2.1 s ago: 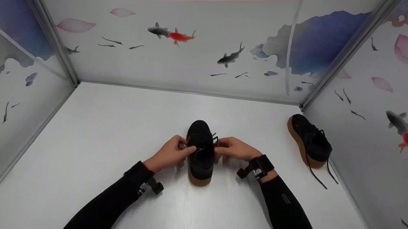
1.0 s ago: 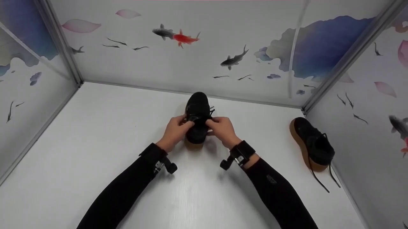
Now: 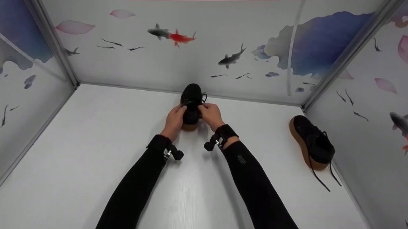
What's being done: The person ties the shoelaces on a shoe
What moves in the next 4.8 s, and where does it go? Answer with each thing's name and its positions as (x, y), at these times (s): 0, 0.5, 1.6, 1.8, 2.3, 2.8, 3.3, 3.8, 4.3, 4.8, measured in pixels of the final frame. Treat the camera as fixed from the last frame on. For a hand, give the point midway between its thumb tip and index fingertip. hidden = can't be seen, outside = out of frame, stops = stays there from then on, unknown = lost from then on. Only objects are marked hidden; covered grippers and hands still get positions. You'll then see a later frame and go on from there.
left hand: (187, 105) (185, 106) (230, 131) (238, 138) (253, 150) (263, 156) (274, 162) (278, 168) (276, 168) (273, 165)
right hand: (201, 108) (207, 107) (256, 113) (267, 115) (296, 124) (325, 131) (327, 136) (328, 142) (327, 143) (323, 143)

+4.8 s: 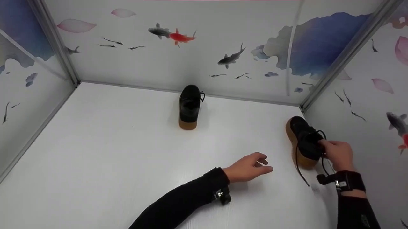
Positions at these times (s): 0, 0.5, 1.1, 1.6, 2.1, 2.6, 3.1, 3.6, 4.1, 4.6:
black shoe with brown sole: (304, 142) (288, 142) (265, 142) (245, 143) (227, 146) (215, 151) (209, 154) (205, 157) (202, 159) (202, 161)
black shoelace: (307, 134) (291, 134) (269, 133) (248, 134) (229, 136) (217, 140) (211, 142) (206, 146) (203, 148) (203, 149)
left hand: (271, 163) (267, 157) (256, 152) (240, 154) (225, 152) (213, 155) (206, 160) (201, 160) (198, 162) (197, 164)
right hand: (321, 142) (304, 144) (283, 143) (263, 144) (245, 147) (231, 152) (224, 157) (221, 160) (217, 163) (217, 164)

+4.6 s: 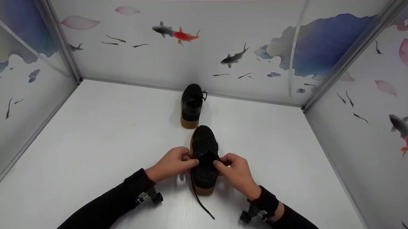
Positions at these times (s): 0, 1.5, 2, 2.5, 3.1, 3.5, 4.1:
black shoelace: (205, 148) (206, 148) (206, 148) (207, 148) (208, 147) (209, 144) (210, 140)
left hand: (199, 162) (185, 145) (174, 136) (195, 156) (206, 143) (208, 139) (203, 118)
right hand: (219, 163) (234, 148) (239, 150) (225, 155) (220, 147) (221, 142) (226, 125)

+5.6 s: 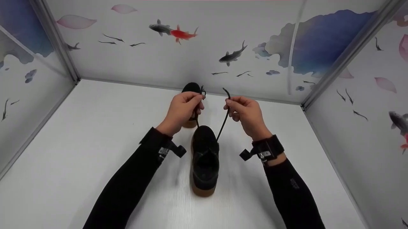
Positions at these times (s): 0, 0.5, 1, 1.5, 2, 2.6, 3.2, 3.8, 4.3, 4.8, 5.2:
black shoelace: (218, 137) (218, 132) (218, 128) (218, 122) (218, 119) (217, 116) (216, 114) (216, 116) (215, 117) stops
left hand: (207, 99) (213, 98) (217, 99) (220, 103) (222, 106) (222, 108) (221, 107) (219, 111) (216, 113) stops
right hand: (229, 104) (226, 97) (224, 94) (223, 90) (221, 89) (223, 91) (226, 104) (233, 106) (231, 114) (222, 123) (223, 123)

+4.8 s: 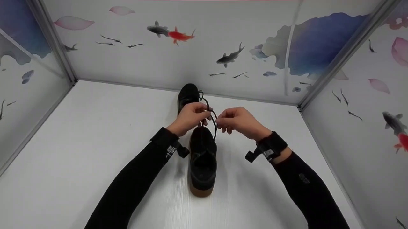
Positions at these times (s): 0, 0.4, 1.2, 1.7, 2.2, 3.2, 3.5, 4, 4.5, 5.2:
black shoelace: (213, 119) (211, 119) (211, 124) (211, 125) (204, 131) (204, 142) (203, 145) (203, 148) stops
left hand: (214, 114) (214, 114) (211, 117) (210, 117) (193, 124) (182, 129) (180, 130) (180, 132) (182, 135) (187, 138)
right hand: (220, 124) (221, 124) (214, 133) (215, 134) (227, 137) (248, 133) (248, 135) (249, 135) (249, 138) (245, 136)

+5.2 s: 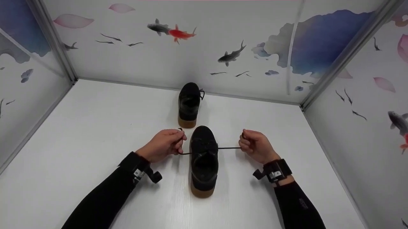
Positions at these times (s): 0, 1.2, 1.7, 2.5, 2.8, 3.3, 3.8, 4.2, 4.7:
black shoelace: (205, 149) (205, 149) (205, 148) (205, 148) (205, 148) (205, 147) (206, 146) (206, 145) (206, 141)
left hand: (188, 137) (191, 148) (192, 143) (194, 140) stops
right hand: (247, 136) (230, 138) (229, 138) (227, 138) (227, 139) (228, 136) (226, 126) (219, 121) (204, 117)

